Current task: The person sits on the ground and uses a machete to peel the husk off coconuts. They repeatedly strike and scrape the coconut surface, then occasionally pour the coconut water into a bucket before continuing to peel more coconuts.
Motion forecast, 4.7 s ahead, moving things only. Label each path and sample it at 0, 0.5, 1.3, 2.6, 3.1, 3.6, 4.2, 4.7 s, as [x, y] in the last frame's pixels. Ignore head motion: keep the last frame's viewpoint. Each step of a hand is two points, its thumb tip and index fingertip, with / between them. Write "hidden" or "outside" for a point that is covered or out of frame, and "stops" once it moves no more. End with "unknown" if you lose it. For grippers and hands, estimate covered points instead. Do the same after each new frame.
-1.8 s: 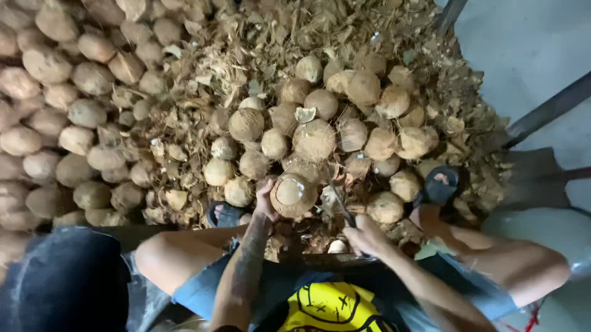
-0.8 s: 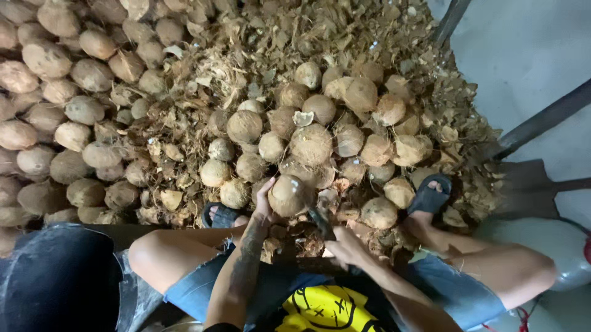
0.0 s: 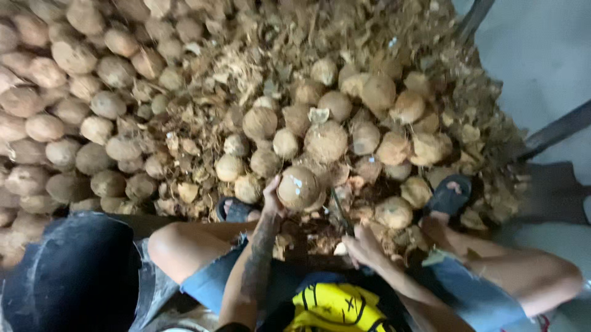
brown coconut: [298, 188] [296, 193] [292, 190] [292, 194] [288, 194] [290, 193] [285, 187] [287, 193]
machete: [342, 215] [341, 231] [336, 217] [349, 198] [335, 215] [338, 218] [336, 217] [337, 229]
left hand: [281, 180]/[298, 178] [279, 182]/[291, 175] [277, 177]/[293, 175] [277, 183]/[290, 182] [276, 181]/[291, 181] [272, 182]/[287, 179] [264, 179]/[285, 174] [272, 180]/[290, 179]
right hand: [344, 246]/[350, 241] [340, 249]/[345, 252] [337, 247]/[343, 260] [334, 248]/[338, 252] [335, 244]/[340, 252] [341, 248]/[342, 254] [337, 244]/[340, 251] [335, 247]/[343, 256]

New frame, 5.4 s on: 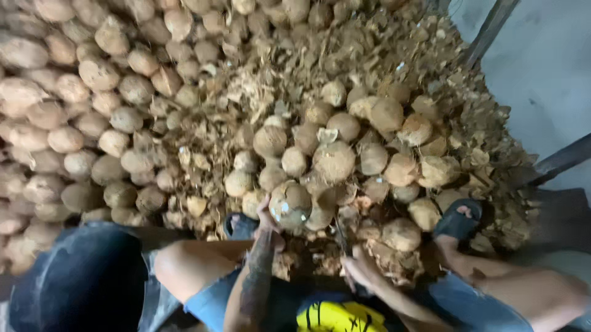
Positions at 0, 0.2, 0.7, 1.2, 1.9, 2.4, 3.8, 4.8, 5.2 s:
machete: [343, 238] [367, 220] [327, 243] [340, 243] [348, 243] [330, 234] [331, 235] [357, 209] [348, 228]
left hand: [270, 196]/[289, 189] [283, 198]/[297, 199] [280, 193]/[301, 193] [279, 193]/[299, 195] [274, 193]/[290, 190] [287, 196]/[295, 194] [276, 193]/[292, 190] [283, 197]/[298, 196] [268, 193]/[291, 188]
right hand: [342, 267]/[344, 270] [342, 265]/[347, 268] [334, 273]/[338, 279] [347, 264]/[348, 266] [349, 266]/[352, 277] [340, 265]/[341, 259] [335, 260]/[335, 260] [336, 259]/[344, 263] [346, 258]/[349, 265]

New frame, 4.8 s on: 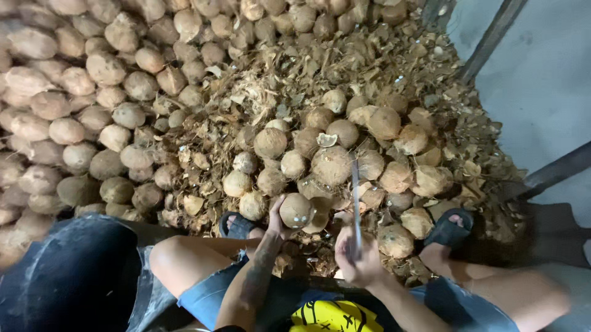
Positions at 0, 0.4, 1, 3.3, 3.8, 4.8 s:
brown coconut: [295, 211] [289, 201] [287, 201] [296, 208] [291, 208] [304, 223]
machete: [356, 207] [347, 228] [346, 233] [333, 242] [362, 241] [341, 235]
left hand: [284, 196]/[298, 197] [269, 192]/[291, 188] [264, 192]/[288, 187] [282, 193]/[299, 195] [278, 195]/[294, 195] [290, 204]/[306, 205]

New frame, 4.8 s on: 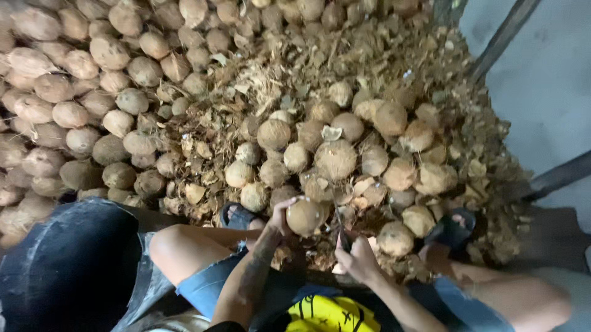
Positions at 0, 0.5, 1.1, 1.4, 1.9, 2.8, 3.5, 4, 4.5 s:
brown coconut: [305, 216] [297, 192] [303, 203] [300, 201] [299, 199] [300, 200] [302, 201] [302, 194] [131, 242]
machete: [342, 229] [347, 238] [340, 233] [357, 210] [348, 212] [313, 236] [342, 235] [341, 224] [268, 208]
left hand: [292, 197]/[308, 198] [277, 184]/[297, 183] [295, 187]/[304, 194] [290, 187]/[303, 189] [281, 186]/[300, 185] [290, 186]/[301, 190] [290, 184]/[302, 187] [287, 181]/[301, 182] [66, 281]/[105, 229]
right hand: [337, 253]/[343, 261] [342, 256]/[343, 257] [348, 258]/[345, 255] [350, 246]/[355, 245] [353, 250]/[355, 249] [334, 262]/[336, 253] [337, 259]/[340, 262] [343, 254]/[344, 255] [285, 253]/[292, 260]

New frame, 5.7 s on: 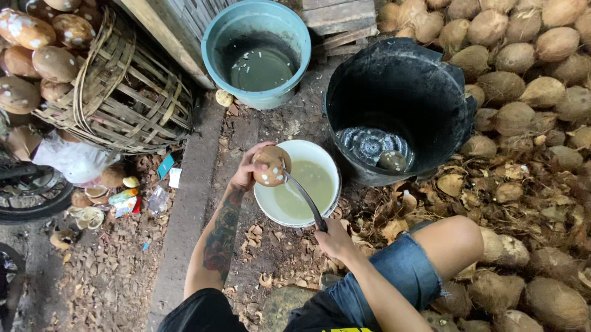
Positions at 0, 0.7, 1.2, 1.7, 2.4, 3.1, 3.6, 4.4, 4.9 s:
brown coconut: [272, 166] [267, 159] [269, 158] [270, 159] [269, 160] [270, 159] [270, 161] [329, 122] [575, 305]
machete: [306, 198] [306, 194] [307, 193] [308, 193] [307, 193] [309, 193] [310, 192] [420, 231] outside
left hand: [269, 174]/[277, 144] [276, 178]/[277, 137] [280, 179]/[281, 139] [280, 177]/[279, 138] [278, 180]/[278, 140] [278, 180]/[278, 140] [278, 181]/[277, 142] [309, 114]/[333, 109] [578, 277]/outside
right hand: [315, 240]/[324, 253] [313, 227]/[316, 231] [312, 225]/[313, 230] [310, 226]/[311, 231] [306, 229]/[307, 235] [308, 230]/[308, 234] [308, 229]/[308, 234] [386, 281]/[391, 278] outside

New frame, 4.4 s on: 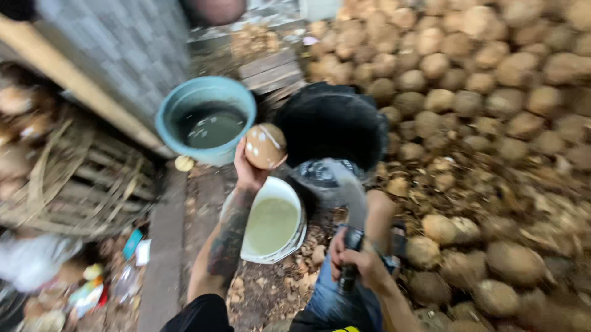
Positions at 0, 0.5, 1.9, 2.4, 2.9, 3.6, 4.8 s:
brown coconut: [265, 147] [495, 239] [462, 326] [467, 319] [469, 312] [461, 301] [355, 144]
machete: [352, 207] outside outside outside outside outside hidden
left hand: [246, 143]/[266, 137] [484, 214]/[510, 242] [479, 305]/[480, 324] [477, 292]/[484, 319] [476, 288]/[482, 309] [471, 281]/[468, 294] [349, 150]/[345, 147]
right hand: [338, 259]/[342, 256] outside outside outside outside outside [351, 145]/[363, 132]

